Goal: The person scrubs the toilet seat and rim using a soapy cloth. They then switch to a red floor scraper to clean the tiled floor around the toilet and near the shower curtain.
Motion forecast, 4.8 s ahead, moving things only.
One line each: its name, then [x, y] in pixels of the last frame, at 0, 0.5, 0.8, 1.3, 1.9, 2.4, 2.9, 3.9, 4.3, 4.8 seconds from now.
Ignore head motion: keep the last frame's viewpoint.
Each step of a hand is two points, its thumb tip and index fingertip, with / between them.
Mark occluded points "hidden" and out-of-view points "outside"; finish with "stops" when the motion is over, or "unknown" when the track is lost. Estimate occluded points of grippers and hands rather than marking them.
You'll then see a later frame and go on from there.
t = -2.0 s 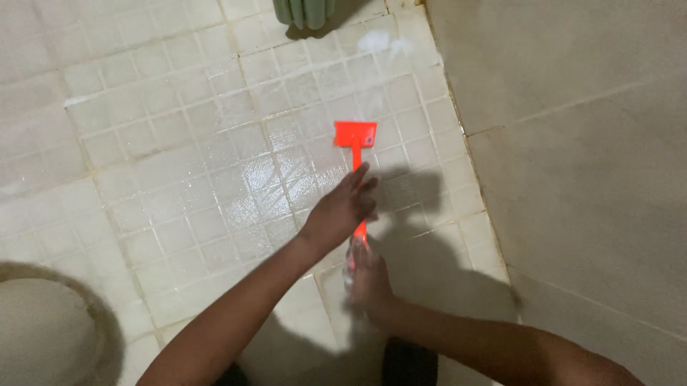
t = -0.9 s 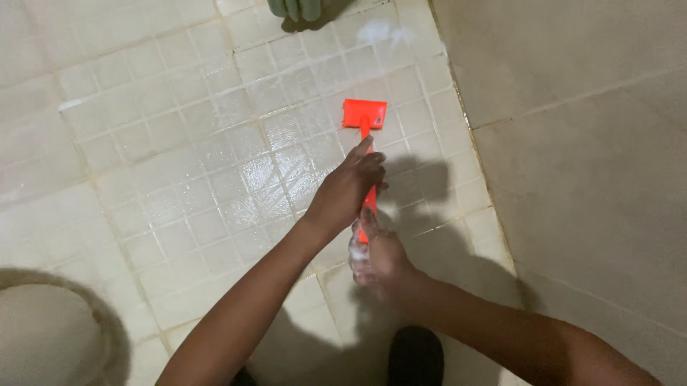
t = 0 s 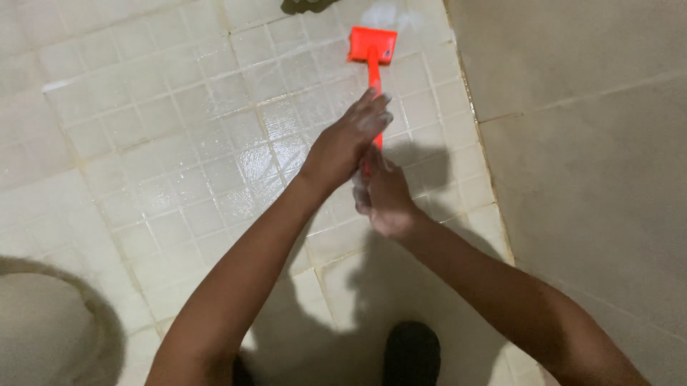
red long-handled floor scraper: [375, 77] [355, 94] [363, 49] [336, 89] [318, 112] [301, 101] [296, 122] [285, 130] [282, 116] [289, 130]
left hand: [372, 138]/[387, 119] [371, 147]/[377, 129] [366, 112]/[377, 93] [343, 166]/[357, 139] [332, 186]/[347, 156] [319, 173]/[330, 138] [309, 178]/[316, 151] [296, 197]/[305, 166] [294, 190]/[305, 157] [304, 205]/[309, 181]
right hand: [370, 148]/[364, 169] [368, 164]/[361, 187] [370, 118]/[362, 141] [351, 165]/[347, 189] [349, 187]/[346, 211] [330, 174]/[327, 198] [311, 180]/[307, 200] [302, 192]/[305, 217] [298, 179]/[300, 203] [311, 199]/[308, 220]

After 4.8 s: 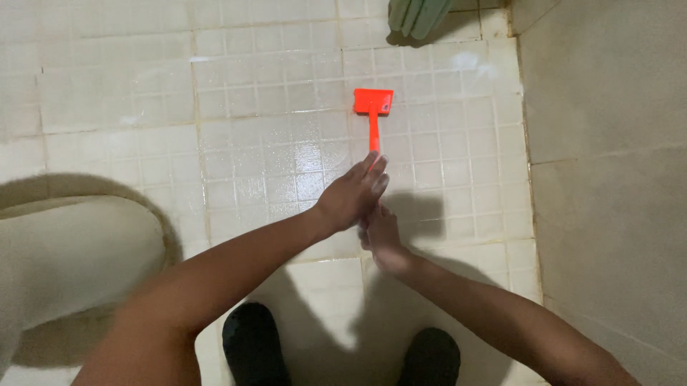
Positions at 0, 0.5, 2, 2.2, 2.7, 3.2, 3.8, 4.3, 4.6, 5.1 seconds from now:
red long-handled floor scraper: [374, 132] [375, 131] [375, 128] [376, 116] [377, 134] [380, 133] [370, 131] [379, 131] [380, 131] [388, 127]
left hand: [369, 197]/[379, 177] [366, 191]/[383, 169] [364, 194]/[385, 166] [365, 181]/[386, 153] [365, 205]/[386, 174] [366, 203]/[388, 173] [356, 203]/[379, 170] [358, 206]/[387, 175] [367, 199]/[388, 168] [370, 199]/[389, 170]
right hand: [373, 196]/[365, 214] [371, 191]/[366, 209] [368, 192]/[365, 205] [369, 173]/[365, 189] [367, 200]/[364, 214] [372, 195]/[364, 211] [364, 194]/[358, 209] [367, 195]/[361, 212] [370, 196]/[363, 209] [374, 192]/[365, 201]

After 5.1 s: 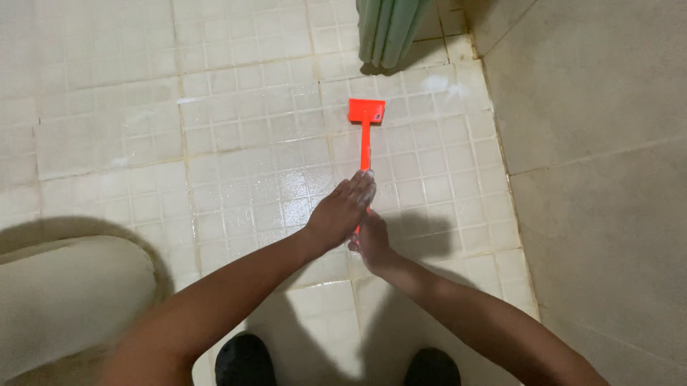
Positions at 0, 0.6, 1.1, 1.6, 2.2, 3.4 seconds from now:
red long-handled floor scraper: [366, 143] [370, 143] [370, 158] [380, 139] [381, 129] [387, 136]
left hand: [356, 214]/[371, 184] [361, 220]/[371, 189] [360, 231]/[371, 201] [370, 211]/[382, 179] [369, 208]/[383, 170] [377, 210]/[388, 182]
right hand: [359, 206]/[352, 215] [361, 209]/[350, 219] [364, 223]/[354, 232] [372, 207]/[362, 211] [370, 196]/[363, 198] [381, 202]/[367, 203]

